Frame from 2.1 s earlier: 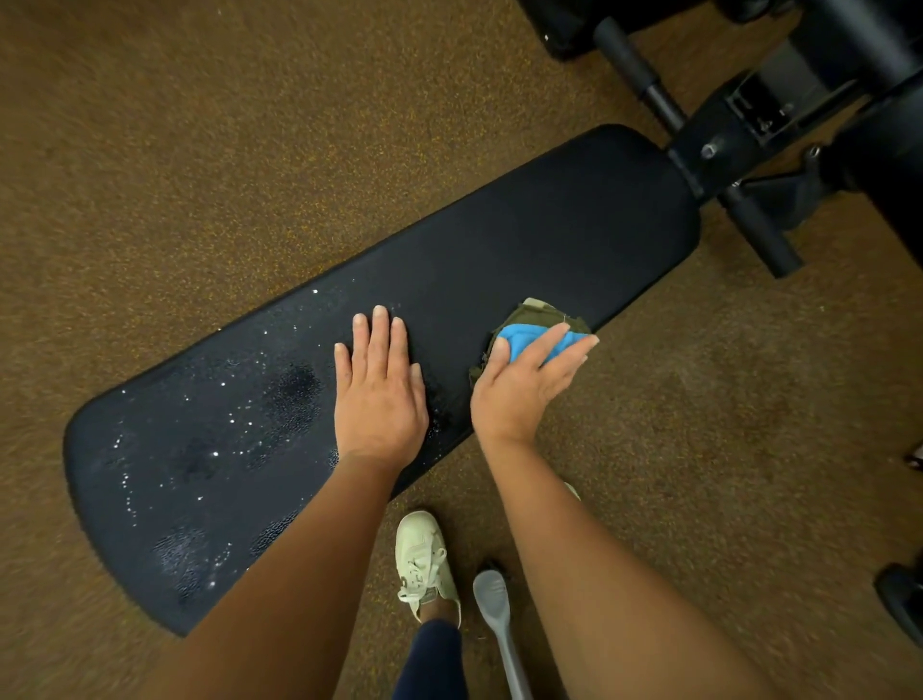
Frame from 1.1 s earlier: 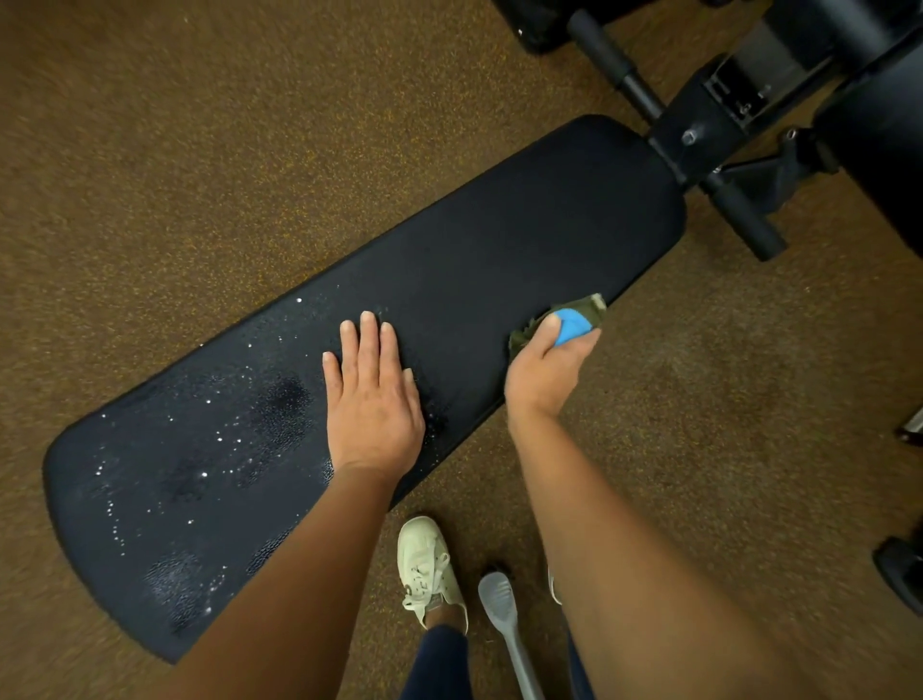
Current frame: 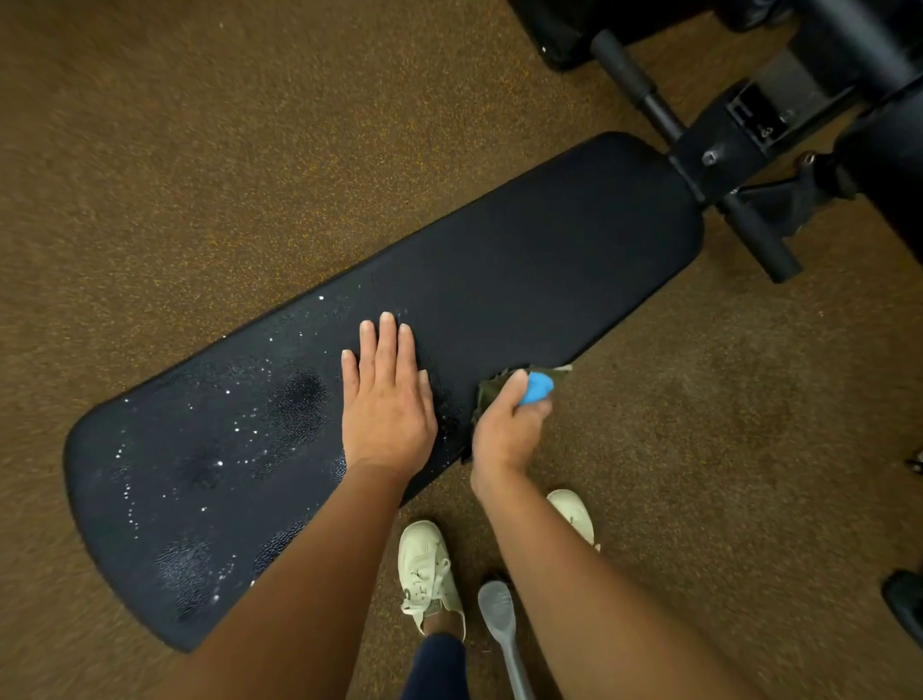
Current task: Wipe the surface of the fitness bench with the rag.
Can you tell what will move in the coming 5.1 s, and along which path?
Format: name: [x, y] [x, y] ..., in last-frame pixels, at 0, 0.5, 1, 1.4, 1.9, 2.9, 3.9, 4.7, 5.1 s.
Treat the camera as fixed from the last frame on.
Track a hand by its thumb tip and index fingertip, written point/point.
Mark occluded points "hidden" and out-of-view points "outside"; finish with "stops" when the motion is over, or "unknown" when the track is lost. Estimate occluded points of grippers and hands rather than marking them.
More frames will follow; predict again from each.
blue and camouflage rag: [513, 400] [526, 368] [498, 346] [480, 331] [437, 321] [429, 312] [369, 304] stops
left hand: [417, 371]/[396, 327] [419, 372]/[397, 328] [408, 369]/[394, 326] [388, 366]/[359, 326] [366, 372]/[335, 336] [354, 368]/[325, 335] [330, 362]/[296, 334] [330, 368]/[298, 339] [335, 371]/[300, 340]
right hand: [524, 374]/[528, 384] [495, 371]/[552, 348] [458, 357]/[484, 303] [444, 345]/[461, 291] [402, 343]/[405, 291] [411, 339]/[392, 294] [345, 333]/[324, 289] [344, 331]/[320, 289] [347, 333]/[333, 294]

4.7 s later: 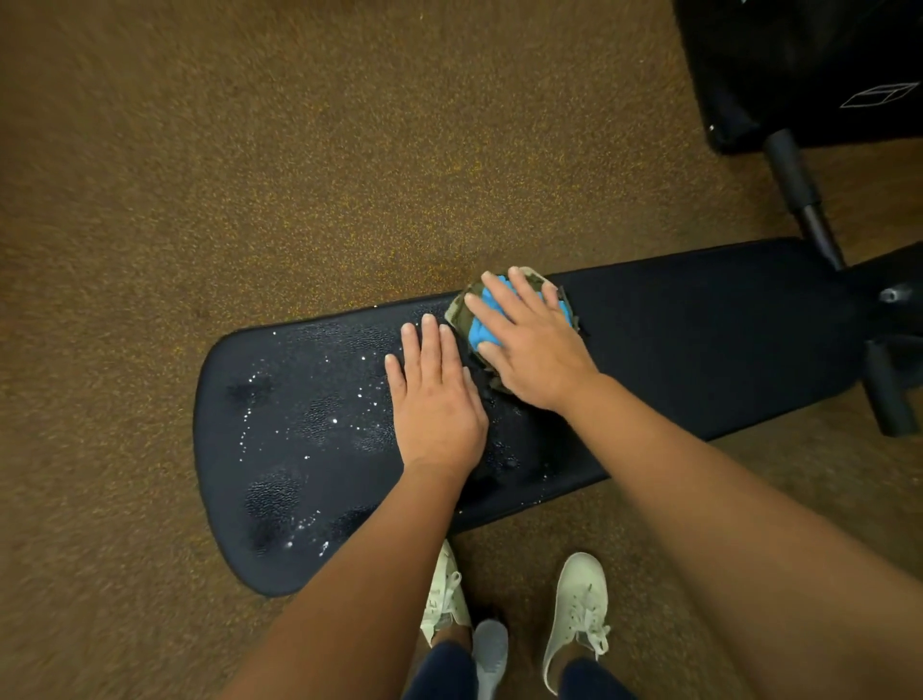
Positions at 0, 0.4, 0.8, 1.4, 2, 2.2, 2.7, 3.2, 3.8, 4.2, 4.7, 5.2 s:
blue and camouflage rag: [512, 323] [516, 323] [520, 321] [527, 300] [478, 306] [510, 300] [523, 296] [492, 303] [470, 307] [470, 313] [486, 353] [436, 358]
left hand: [461, 370]/[436, 332] [462, 374]/[437, 333] [465, 373]/[438, 332] [452, 372]/[416, 341] [444, 374]/[402, 344] [444, 374]/[402, 342] [442, 374]/[401, 342] [442, 374]/[393, 345] [430, 373]/[391, 344] [414, 379]/[388, 344] [472, 340]/[450, 310] [476, 365]/[443, 322]
right hand: [483, 340]/[474, 293] [487, 343]/[482, 301] [500, 344]/[486, 303] [496, 304]/[495, 278] [435, 297]/[455, 288] [472, 290]/[489, 283] [481, 280]/[510, 281] [451, 287]/[479, 284] [426, 309]/[434, 287] [433, 332]/[423, 292] [503, 312]/[480, 288] [499, 313]/[495, 290]

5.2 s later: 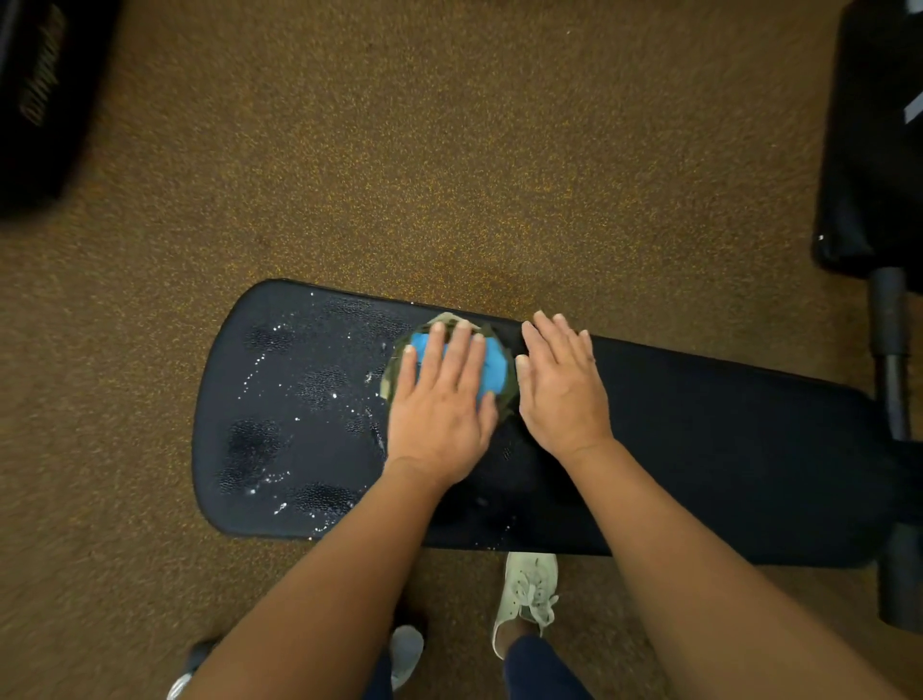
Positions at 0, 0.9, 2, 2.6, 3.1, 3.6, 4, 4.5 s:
blue and camouflage rag: [450, 374] [408, 359] [410, 346] [425, 366] [422, 352] [417, 344] [426, 353] [402, 356]
left hand: [484, 395]/[470, 342] [455, 372]/[433, 326] [446, 367]/[432, 315] [466, 388]/[446, 337] [460, 380]/[447, 329] [455, 362]/[438, 313] [460, 376]/[449, 325] [441, 378]/[418, 325]

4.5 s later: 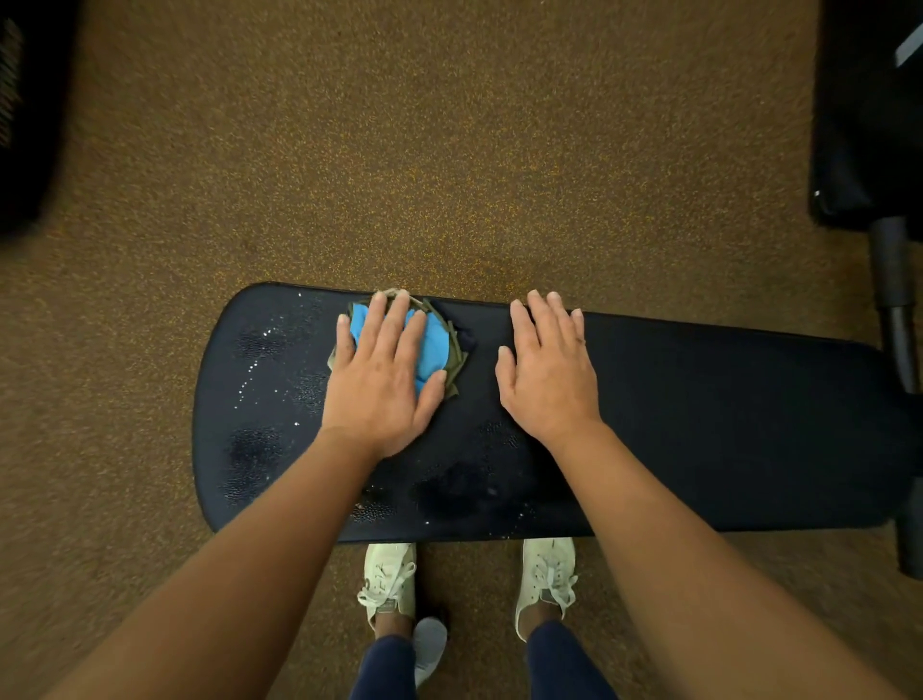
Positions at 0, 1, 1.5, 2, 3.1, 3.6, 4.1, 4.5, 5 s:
blue and camouflage rag: [398, 351] [411, 382] [430, 405] [455, 425] [424, 392] [431, 388] [438, 400] [453, 436] [451, 434]
left hand: [440, 370]/[412, 318] [448, 398]/[432, 346] [469, 417]/[449, 369] [502, 435]/[475, 385] [460, 409]/[445, 354] [472, 405]/[447, 352] [484, 419]/[455, 363] [472, 452]/[472, 399] [375, 422]/[363, 381]
right hand: [507, 345]/[523, 308] [508, 346]/[522, 309] [509, 347]/[522, 308] [511, 349]/[522, 311] [519, 351]/[525, 310] [518, 352]/[525, 312] [518, 353]/[526, 309] [517, 348]/[521, 311] [411, 467]/[411, 412]

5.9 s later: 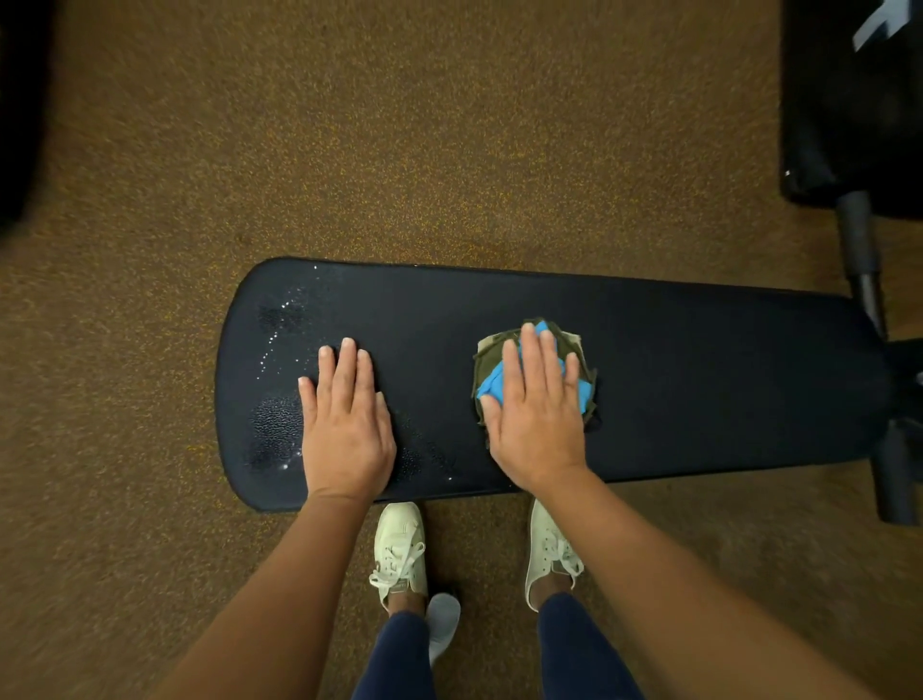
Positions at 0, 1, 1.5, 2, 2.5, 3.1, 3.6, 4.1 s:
blue and camouflage rag: [534, 380] [489, 425] [487, 420] [488, 440] [480, 444] [494, 432] [486, 447] [490, 469]
right hand: [491, 392]/[517, 343] [451, 450]/[468, 391] [453, 436]/[475, 382] [441, 445]/[480, 402] [433, 456]/[453, 407] [462, 459]/[468, 404] [444, 463]/[466, 411] [444, 467]/[487, 428]

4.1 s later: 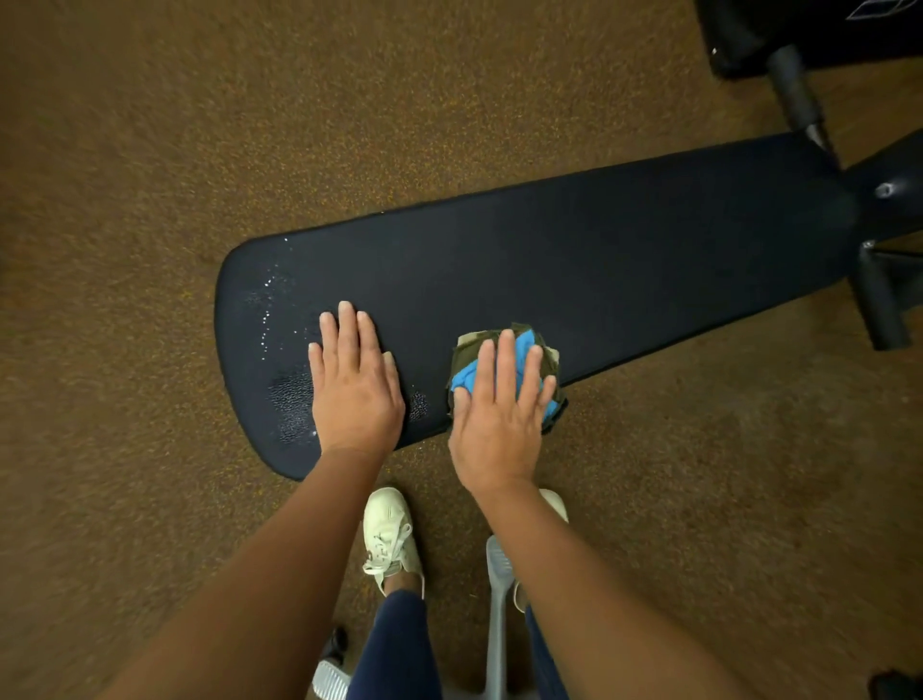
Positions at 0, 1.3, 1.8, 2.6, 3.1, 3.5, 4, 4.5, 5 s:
blue and camouflage rag: [506, 381] [548, 365] [592, 363] [519, 393] [494, 399] [510, 382] [476, 386] [458, 377] [446, 348]
left hand: [383, 354]/[355, 318] [381, 357]/[357, 319] [382, 356]/[356, 318] [382, 356]/[357, 318] [382, 358]/[357, 319] [383, 360]/[357, 319] [382, 358]/[359, 318] [368, 362]/[358, 324] [346, 367]/[331, 327]
right hand: [463, 391]/[493, 346] [535, 349]/[597, 358] [605, 339]/[641, 357] [549, 368]/[543, 386] [517, 376]/[516, 394] [487, 369]/[549, 371] [428, 387]/[460, 339] [413, 390]/[424, 337] [400, 350]/[417, 299]

